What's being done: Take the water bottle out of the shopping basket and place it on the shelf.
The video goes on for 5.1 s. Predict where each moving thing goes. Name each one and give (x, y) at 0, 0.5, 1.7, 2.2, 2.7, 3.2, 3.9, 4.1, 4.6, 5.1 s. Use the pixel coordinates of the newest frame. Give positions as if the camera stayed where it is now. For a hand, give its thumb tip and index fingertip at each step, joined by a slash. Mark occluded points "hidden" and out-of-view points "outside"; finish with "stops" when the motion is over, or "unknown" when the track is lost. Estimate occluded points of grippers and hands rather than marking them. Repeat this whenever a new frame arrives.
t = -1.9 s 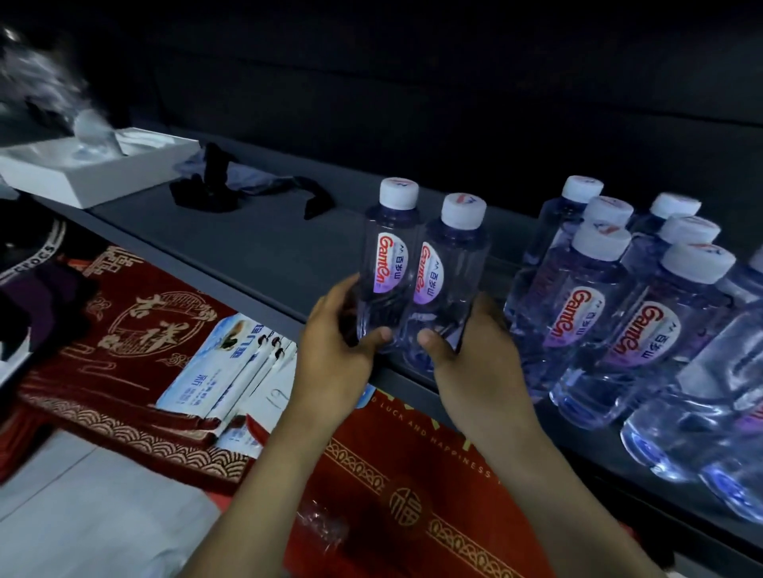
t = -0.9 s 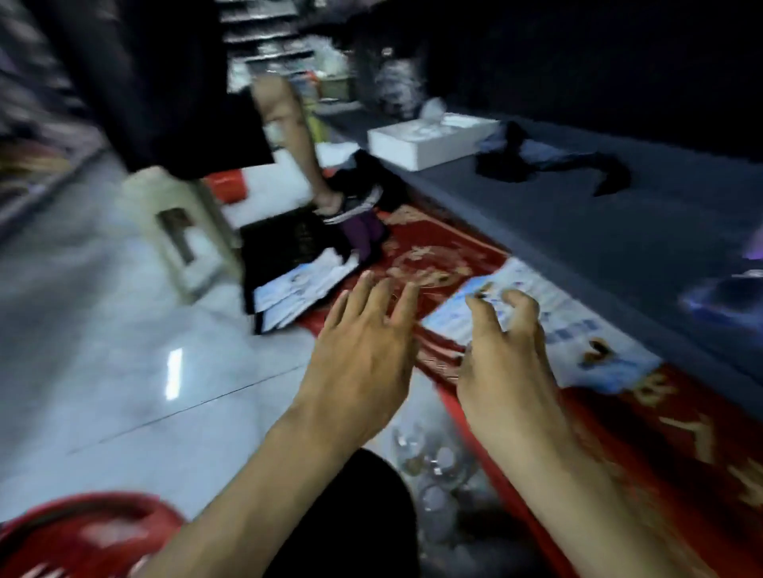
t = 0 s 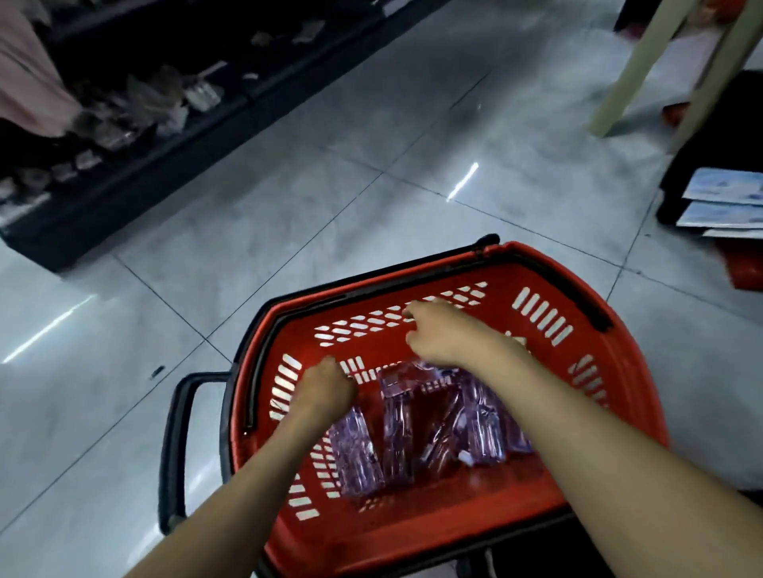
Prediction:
Ganten water bottle: (354, 450) (352, 431) (477, 361) outside hidden hidden hidden hidden hidden hidden
Ganten water bottle: (483, 420) (471, 390) (533, 339) outside hidden hidden hidden hidden hidden hidden
left hand: (343, 382)/(337, 380) (373, 449)/(355, 449) (501, 376)/(498, 351) outside unknown
right hand: (414, 333)/(408, 312) (467, 430)/(465, 417) (491, 394)/(484, 325) outside unknown

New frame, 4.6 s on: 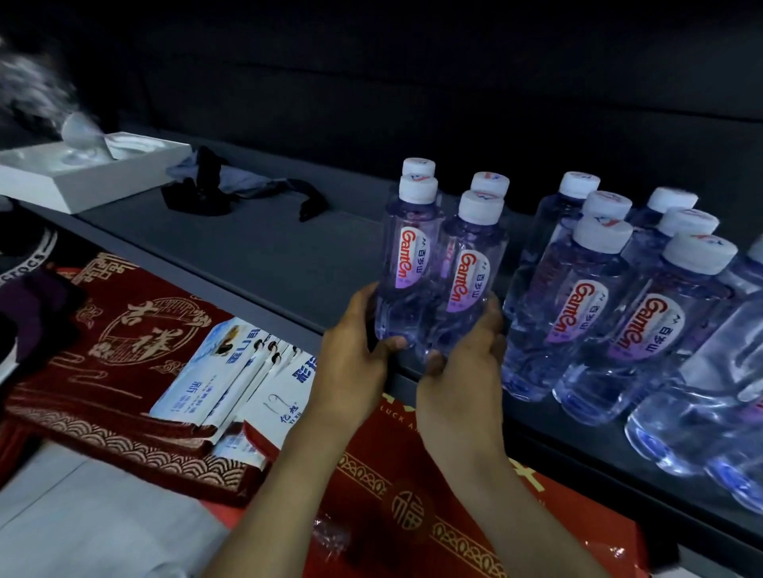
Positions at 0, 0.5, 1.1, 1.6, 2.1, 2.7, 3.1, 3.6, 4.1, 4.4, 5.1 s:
Ganten water bottle: (408, 262) (411, 181) stops
Ganten water bottle: hidden hidden hidden hidden outside outside hidden hidden hidden outside (442, 313)
left hand: (396, 336)/(386, 281) (371, 361)/(366, 300) unknown
right hand: (436, 361)/(490, 284) (410, 397)/(465, 323) outside unknown

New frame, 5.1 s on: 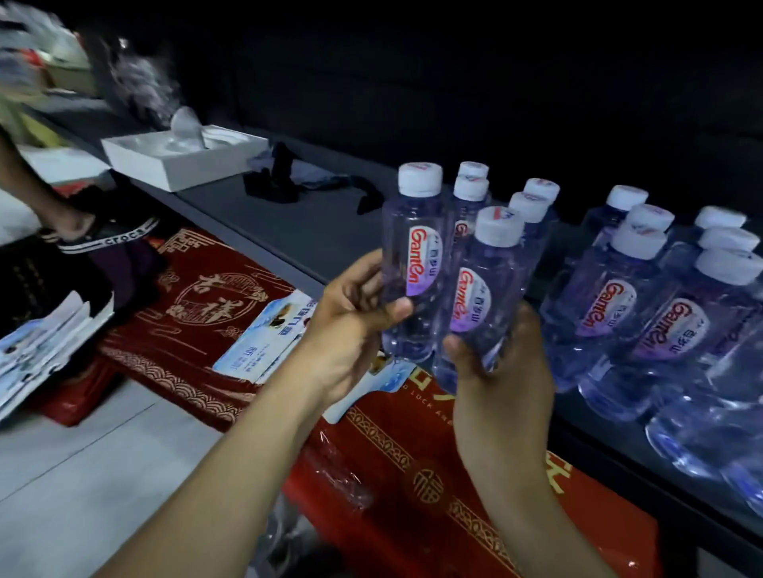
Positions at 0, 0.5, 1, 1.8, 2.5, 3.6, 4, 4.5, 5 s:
Ganten water bottle: (415, 262) (451, 271) (455, 264) (474, 189) stops
Ganten water bottle: (482, 298) (510, 287) (513, 281) (535, 214) stops
left hand: (411, 315)/(410, 263) (445, 309)/(434, 264) (441, 325)/(431, 277) (408, 336)/(392, 279) unknown
right hand: (448, 331)/(485, 283) (478, 319)/(513, 278) (481, 355)/(531, 296) (475, 388)/(500, 338) outside outside outside outside unknown

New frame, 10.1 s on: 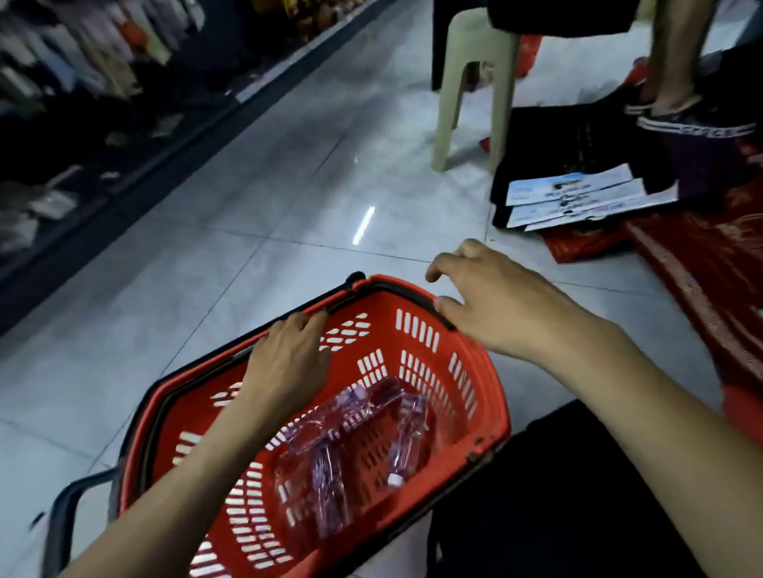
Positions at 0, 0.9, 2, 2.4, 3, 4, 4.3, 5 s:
Ganten water bottle: (324, 420) (325, 409) (336, 407) (330, 348) outside outside outside outside
Ganten water bottle: (407, 439) (395, 429) (401, 410) (368, 318) outside hidden hidden hidden
left hand: (329, 344)/(323, 306) (317, 441)/(319, 402) (348, 401)/(350, 397) (332, 343)/(364, 336) (745, 213)/(706, 152) outside outside outside
right hand: (430, 291)/(425, 269) (422, 441)/(395, 421) (400, 435)/(413, 427) (375, 319)/(364, 328) outside unknown

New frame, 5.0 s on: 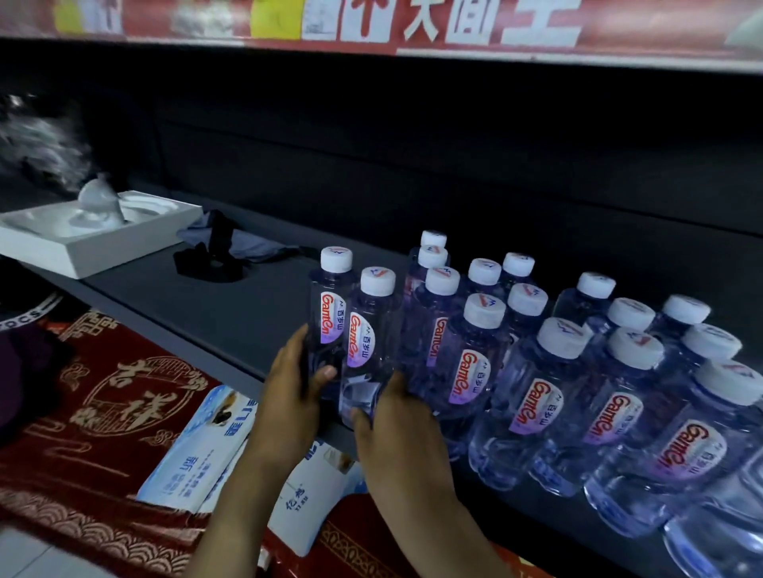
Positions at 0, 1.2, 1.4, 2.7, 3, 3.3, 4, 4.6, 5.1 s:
left hand: (328, 367)/(322, 323) (76, 559)/(90, 442) unknown
right hand: (352, 396)/(381, 367) (203, 522)/(214, 468) outside unknown

